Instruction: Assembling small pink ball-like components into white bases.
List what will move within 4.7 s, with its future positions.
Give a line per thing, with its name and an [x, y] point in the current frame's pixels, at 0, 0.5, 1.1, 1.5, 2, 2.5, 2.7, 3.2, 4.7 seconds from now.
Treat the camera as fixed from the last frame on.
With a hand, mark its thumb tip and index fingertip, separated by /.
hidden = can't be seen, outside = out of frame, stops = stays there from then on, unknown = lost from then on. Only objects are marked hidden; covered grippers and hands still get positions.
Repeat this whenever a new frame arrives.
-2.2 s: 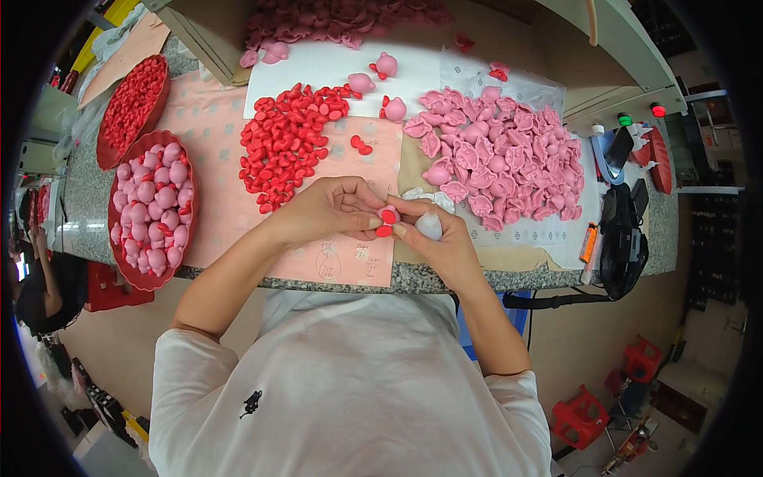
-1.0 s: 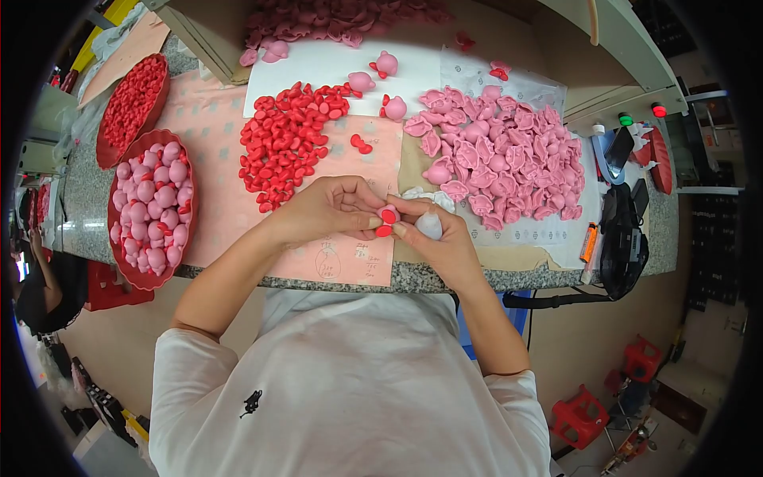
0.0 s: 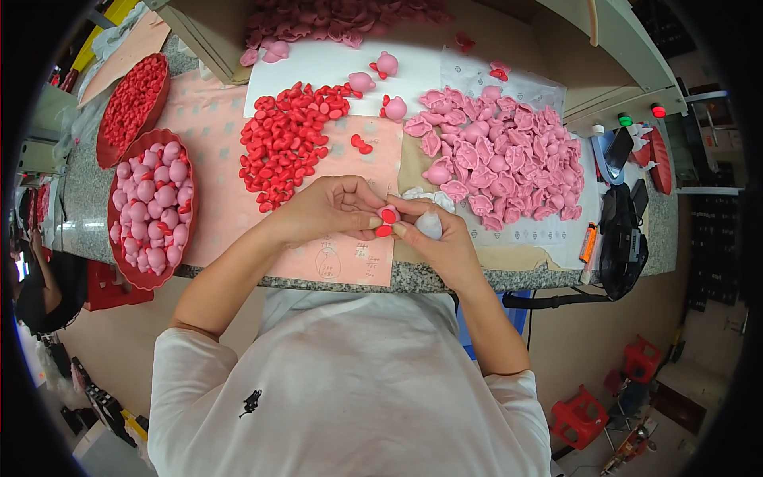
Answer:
pink ball toy with red feet: [387, 218] [384, 216] [373, 202] [152, 168] [133, 152] stops
pink ball toy with red feet: [359, 82] [359, 82] [359, 82] [359, 82] [359, 82] [379, 144] [365, 183] [362, 187] [362, 169]
small translucent glue bottle: [429, 225] [405, 225] [372, 224] [369, 291] [429, 257] [451, 247] [444, 232] [433, 224] [440, 224]
left hand: [374, 222]/[377, 211] [364, 223]/[366, 212] [314, 227]/[322, 202] [75, 224]/[61, 208] [230, 93]/[222, 55] [360, 110]/[397, 104] [347, 156]/[386, 152] [367, 212]/[374, 157] [339, 162]/[367, 160]

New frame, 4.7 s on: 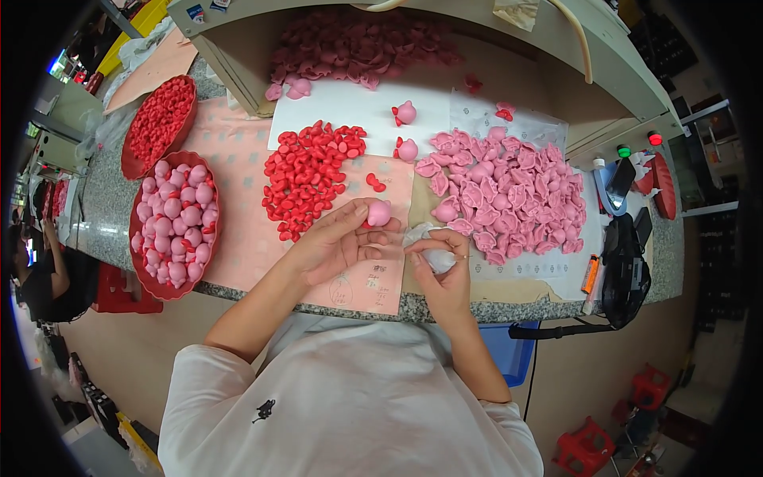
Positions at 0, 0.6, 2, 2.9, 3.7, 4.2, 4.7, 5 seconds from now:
pink ball toy with red feet: [377, 212] [372, 213] [361, 210] [396, 224] [398, 234] stops
small translucent glue bottle: [440, 259] [437, 261] [430, 267] [480, 247] [476, 257] stops
left hand: [359, 206]/[382, 204] [353, 203]/[372, 208] [340, 203]/[360, 194] [400, 234]/[406, 212] [404, 251]/[411, 227] [401, 248]/[412, 226] [401, 252]/[410, 228] [397, 252]/[406, 222]
right hand: [416, 258]/[434, 237] [412, 259]/[432, 238] [405, 267]/[424, 245] [478, 246]/[479, 238] [469, 259]/[475, 249] [469, 259]/[474, 249] [480, 258]/[477, 248] [479, 258]/[475, 248]

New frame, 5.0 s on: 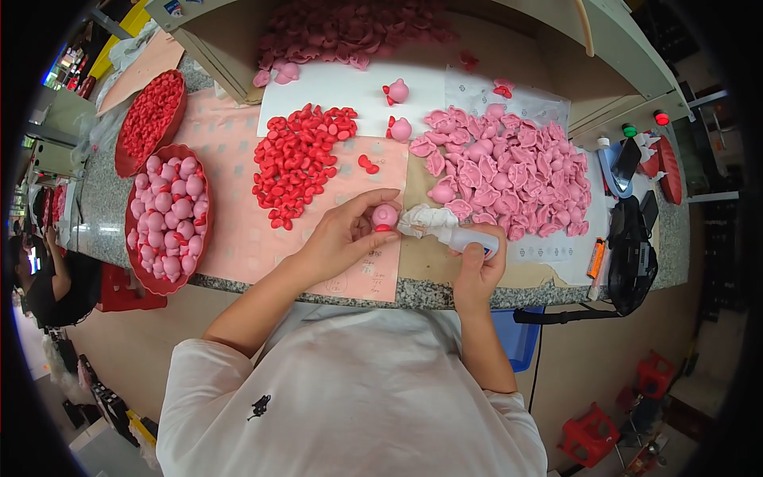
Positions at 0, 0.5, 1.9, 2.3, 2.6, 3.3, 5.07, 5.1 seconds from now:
pink ball toy with red feet: [384, 217] [381, 217] [385, 216] [371, 216] [357, 217] [352, 219] [383, 213] [382, 212]
small translucent glue bottle: [471, 241] [460, 244] [475, 239] [421, 219] [403, 220] [392, 225] [478, 238] [479, 238]
left hand: [384, 236]/[393, 203] [383, 238]/[392, 201] [389, 233]/[395, 201] [375, 235]/[379, 202] [362, 233]/[364, 202] [354, 235]/[358, 206] [391, 233]/[394, 203] [389, 232]/[390, 201]
right hand: [473, 242]/[469, 231] [458, 247]/[461, 234] [465, 242]/[471, 234] [393, 219]/[395, 209] [375, 220]/[375, 210] [365, 221]/[366, 215] [479, 238]/[475, 229] [482, 239]/[476, 230]

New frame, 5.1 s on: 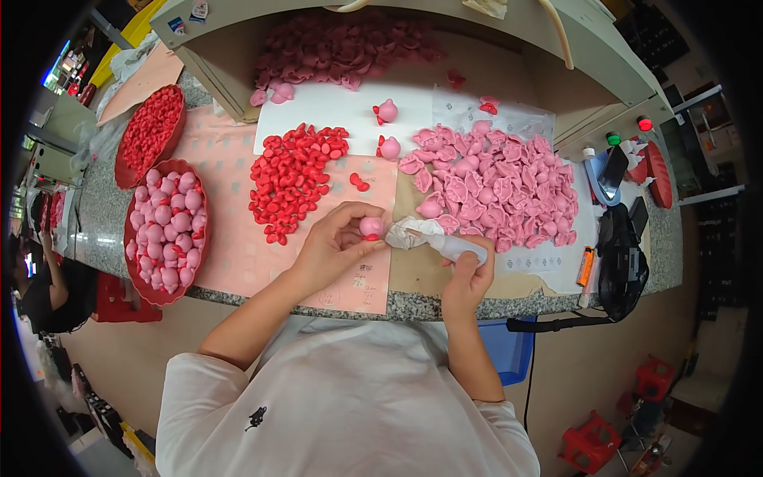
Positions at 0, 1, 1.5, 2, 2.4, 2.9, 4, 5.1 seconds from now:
pink ball toy with red feet: [371, 227] [357, 232] [364, 229] [356, 224] [346, 220] [348, 222] [360, 231] [75, 238]
small translucent glue bottle: [460, 249] [443, 264] [440, 259] [443, 256] [441, 261] [445, 264] [446, 264] [410, 296]
left hand: [377, 244]/[379, 217] [359, 246]/[361, 221] [368, 241]/[372, 220] [369, 242]/[367, 211] [359, 239]/[360, 198] [357, 240]/[357, 195] [366, 245]/[373, 212] [85, 231]/[75, 219]
right hand: [462, 249]/[457, 241] [449, 265]/[444, 256] [436, 259]/[443, 251] [442, 257]/[445, 248] [443, 262]/[445, 252] [450, 266]/[447, 255] [447, 267]/[449, 255] [426, 300]/[410, 288]

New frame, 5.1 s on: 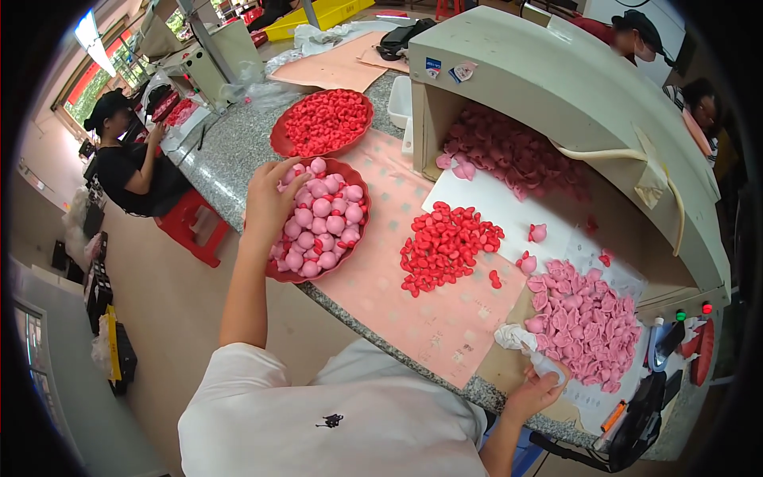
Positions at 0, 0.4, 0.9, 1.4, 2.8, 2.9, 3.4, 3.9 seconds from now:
pink ball toy with red feet: [318, 166] [318, 166] [318, 166] [318, 166] [321, 168] [324, 168] [446, 266] [454, 275]
pink ball toy with red feet: [290, 176] [290, 175] [237, 169] hidden hidden hidden hidden hidden
small translucent glue bottle: [547, 368] [551, 371] [538, 395] [519, 406] [510, 397] [513, 398] [548, 366] [553, 358]
left hand: [309, 181]/[301, 162] [302, 185]/[290, 163] [238, 175]/[228, 161] [170, 176]/[174, 178] [277, 190]/[270, 170] [286, 188]/[281, 168] [451, 289]/[461, 255] [468, 291]/[477, 264]
right hand: [558, 373]/[547, 364] [556, 376]/[554, 368] [550, 402]/[540, 390] [526, 418]/[521, 406] [523, 407]/[506, 404] [528, 409]/[512, 403] [560, 368]/[550, 363] [565, 361]/[555, 356]

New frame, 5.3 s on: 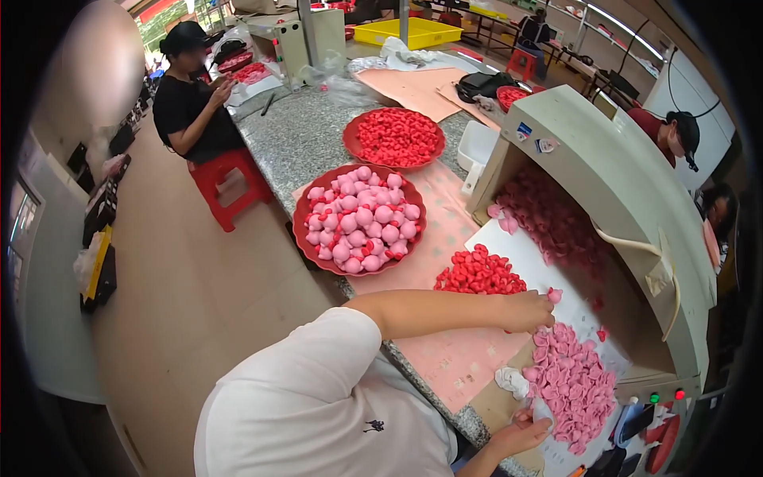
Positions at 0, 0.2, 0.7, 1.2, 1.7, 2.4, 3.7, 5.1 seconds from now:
pink ball toy with red feet: hidden [554, 315] [511, 333] [498, 336] [498, 336] [493, 343] stops
small translucent glue bottle: [541, 411] [546, 408] [547, 394] [571, 375] stops
left hand: [536, 328]/[548, 324] [547, 328]/[557, 320] [508, 333]/[522, 319] [534, 337]/[546, 318] [537, 340]/[548, 322] [533, 347]/[543, 330] [535, 350]/[541, 332] [537, 343]/[547, 330]
right hand: [555, 418]/[538, 413] [555, 416]/[534, 412] [561, 406]/[542, 400] [581, 380]/[570, 375] stops

